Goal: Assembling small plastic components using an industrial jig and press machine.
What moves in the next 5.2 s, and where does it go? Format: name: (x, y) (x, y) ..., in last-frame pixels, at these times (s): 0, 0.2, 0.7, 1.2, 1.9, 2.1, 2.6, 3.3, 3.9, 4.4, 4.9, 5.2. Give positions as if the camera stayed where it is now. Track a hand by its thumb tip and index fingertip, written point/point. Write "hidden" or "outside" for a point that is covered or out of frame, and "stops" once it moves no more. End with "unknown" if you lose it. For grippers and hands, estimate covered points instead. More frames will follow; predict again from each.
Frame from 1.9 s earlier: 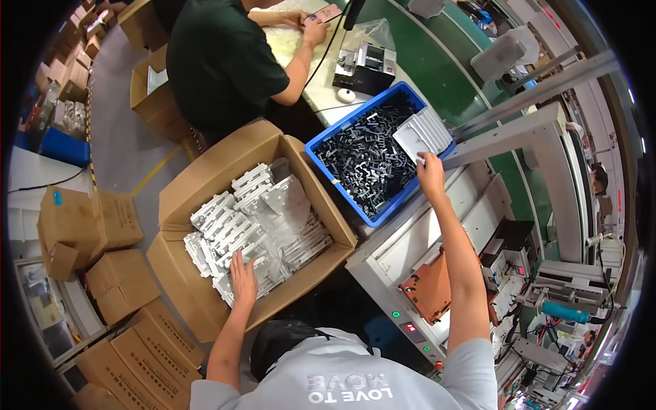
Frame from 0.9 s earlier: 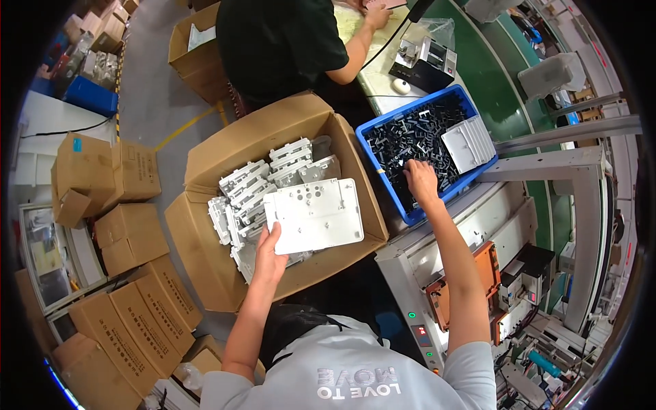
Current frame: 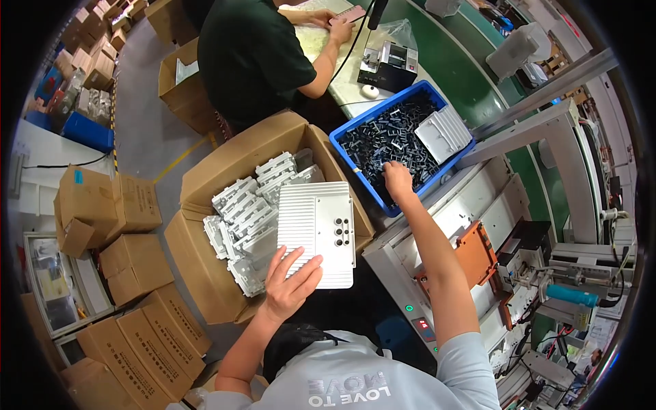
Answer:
white ribbed housing: (316, 235) (316, 224) (340, 205) (345, 200) (330, 187) (322, 196) (327, 214) (402, 255) (457, 324) (461, 268) stops
small white cover plate: hidden hidden hidden hidden hidden (430, 138) (425, 139) (422, 265) hidden hidden hidden hidden
small black plastic insert: hidden (386, 166) (373, 200) (374, 204) (351, 186) (345, 197) (351, 215) hidden hidden hidden hidden hidden
left hand: (313, 272)/(319, 269) (317, 262)/(322, 259) (337, 244)/(342, 241) (329, 232)/(341, 221) (315, 197)/(316, 189) (309, 206)/(308, 193) (309, 221)/(310, 207) (385, 260)/(386, 229) (435, 305)/(451, 316) (448, 286)/(468, 270) (452, 277)/(468, 257) (450, 284)/(466, 261)
right hand: (385, 173)/(387, 168) (387, 167)/(390, 166) (369, 206)/(377, 207) (369, 200)/(371, 191) (372, 160)/(374, 152) (436, 140)/(442, 135) (437, 144)/(436, 140) (435, 285)/(436, 275) (475, 319)/(463, 310) (467, 276)/(458, 277) (465, 280)/(457, 282) (467, 282)/(460, 286)

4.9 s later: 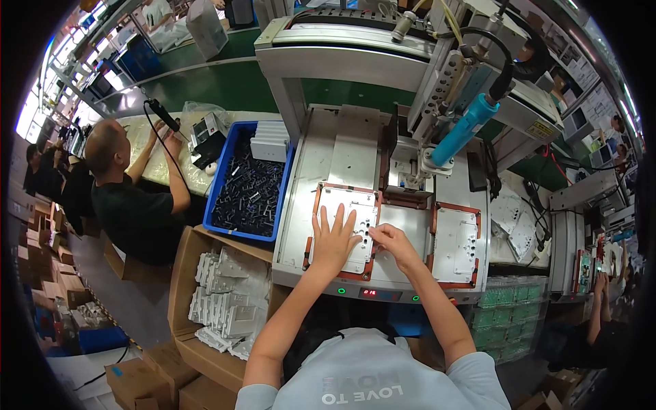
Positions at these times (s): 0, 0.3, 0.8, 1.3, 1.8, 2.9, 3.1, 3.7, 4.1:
white ribbed housing: (344, 229) (345, 229) (349, 193) stops
left hand: (359, 237)/(353, 212) (364, 243)/(356, 215) (370, 247)/(352, 214) (372, 240)/(354, 211) (378, 239)/(356, 209) (409, 366)/(418, 368) outside outside outside
right hand: (371, 230)/(372, 236) (374, 230)/(377, 236) (383, 199)/(385, 189) (362, 191)/(368, 179) (334, 192)/(337, 182) (345, 307)/(344, 295) (340, 307)/(337, 289) (371, 312)/(373, 299) (477, 274)/(481, 267)

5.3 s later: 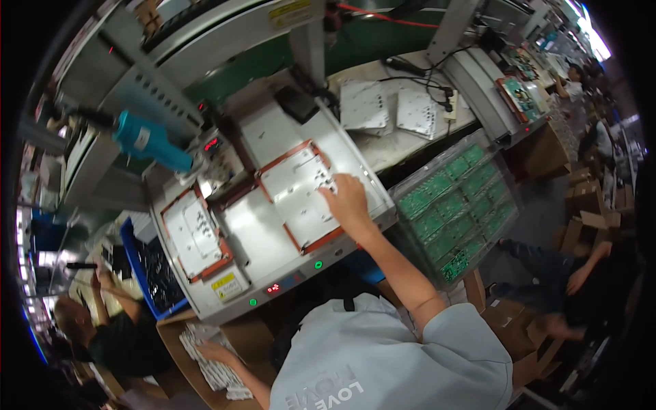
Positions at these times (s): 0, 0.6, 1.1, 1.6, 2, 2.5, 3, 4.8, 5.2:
white ribbed housing: (304, 197) (380, 129) (405, 111) stops
white ribbed housing: hidden hidden hidden (203, 332) (209, 330) (231, 328) (189, 364) (209, 364) (209, 363)
small black plastic insert: hidden hidden hidden hidden hidden hidden (169, 311) (204, 349) (204, 348)
left hand: (202, 339)/(196, 344) (229, 333)/(219, 335) (243, 328)/(234, 331) (234, 341)/(226, 341) (217, 331)/(202, 332) (240, 332)/(238, 334) (211, 381)/(204, 379) (212, 373)/(210, 367) (213, 372)/(212, 367)
right hand: (321, 191)/(333, 179) (403, 134)/(413, 130) (366, 97)/(363, 94) (422, 104)/(420, 98) (175, 305)/(168, 307) (177, 263)/(174, 262) (165, 309)/(168, 310) (150, 229)/(141, 225) (157, 222)/(143, 218)

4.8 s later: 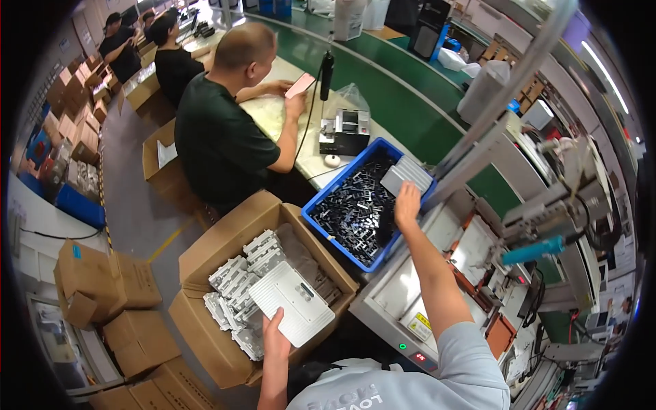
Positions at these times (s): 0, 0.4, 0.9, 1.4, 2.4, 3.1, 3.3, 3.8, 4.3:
white ribbed housing: (292, 303) (286, 296) (313, 297) (386, 355) (506, 360) (495, 348) (495, 348) (500, 338) (500, 338)
small white cover plate: (395, 182) (394, 186) (380, 214) (395, 362) hidden hidden hidden hidden hidden
small black plastic insert: (306, 291) (303, 287) (337, 290) hidden hidden hidden hidden hidden hidden
left hand: (281, 309)/(276, 295) (276, 304)/(272, 294) (300, 297)/(295, 281) (377, 342)/(376, 316) (475, 378)/(493, 363) (460, 365)/(477, 353) (460, 364)/(478, 352) (465, 364)/(482, 352) (428, 356)/(442, 352)
right hand: (404, 193)/(407, 181) (403, 193)/(406, 177) (387, 239)/(398, 205) (410, 361)/(390, 355) (504, 364)/(506, 358) (510, 331)/(509, 325) (507, 327)/(505, 324) (475, 376)/(479, 375) (436, 372)/(438, 373)

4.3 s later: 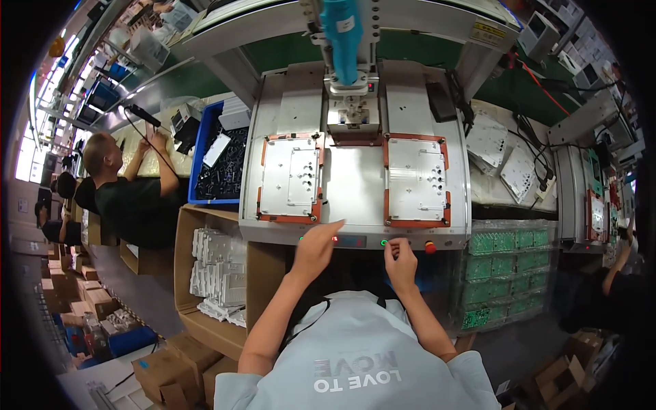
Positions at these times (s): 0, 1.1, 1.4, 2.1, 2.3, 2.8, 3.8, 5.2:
white ribbed housing: (290, 177) (290, 177) (290, 177) (286, 182) (405, 199) (524, 184) (476, 192) hidden
left hand: (333, 236)/(342, 224) (257, 306)/(250, 301) (258, 305)/(245, 296) (271, 282)/(272, 280) (276, 257)/(277, 255) (318, 181)/(320, 182) (254, 304)/(237, 292) (215, 291)/(213, 285)
right hand: (388, 244)/(393, 245) (332, 171)/(349, 173) (335, 131)/(350, 137) (312, 191)/(325, 181) (435, 213)/(436, 203) (529, 193)/(529, 196) (385, 180)/(382, 172) (241, 170)/(240, 170)

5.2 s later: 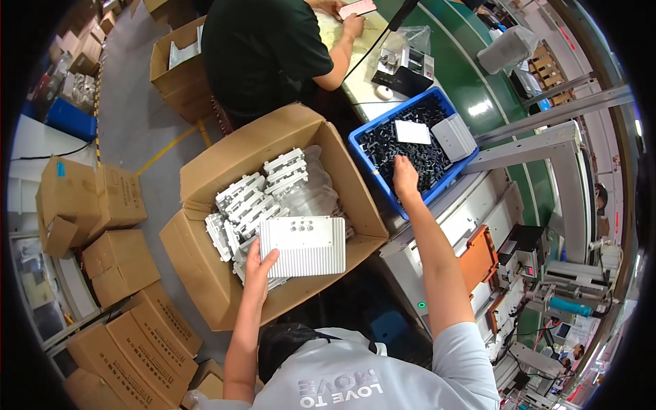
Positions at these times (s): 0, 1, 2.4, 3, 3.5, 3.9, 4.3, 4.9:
white ribbed housing: (302, 246) (321, 252) (319, 236) (311, 239) (350, 283) (383, 320) (423, 334) (444, 346)
small white cover plate: (412, 132) (412, 132) (415, 130) (425, 127) (383, 295) (411, 320) (450, 322) (468, 343)
small black plastic insert: hidden (387, 198) (324, 214) (313, 214) hidden hidden hidden hidden
left hand: (278, 250)/(271, 233) (294, 252)/(289, 236) (285, 227)/(284, 216) (279, 235)/(276, 222) (343, 253)/(345, 238) (389, 286)/(393, 274) (435, 305)/(435, 292) (461, 318)/(459, 307)
right hand: (399, 165)/(397, 163) (374, 193)/(376, 186) (423, 143)/(420, 130) (429, 136)/(431, 127) (383, 281)/(368, 282) (392, 320)/(400, 296) (427, 329)/(454, 309) (447, 350)/(466, 333)

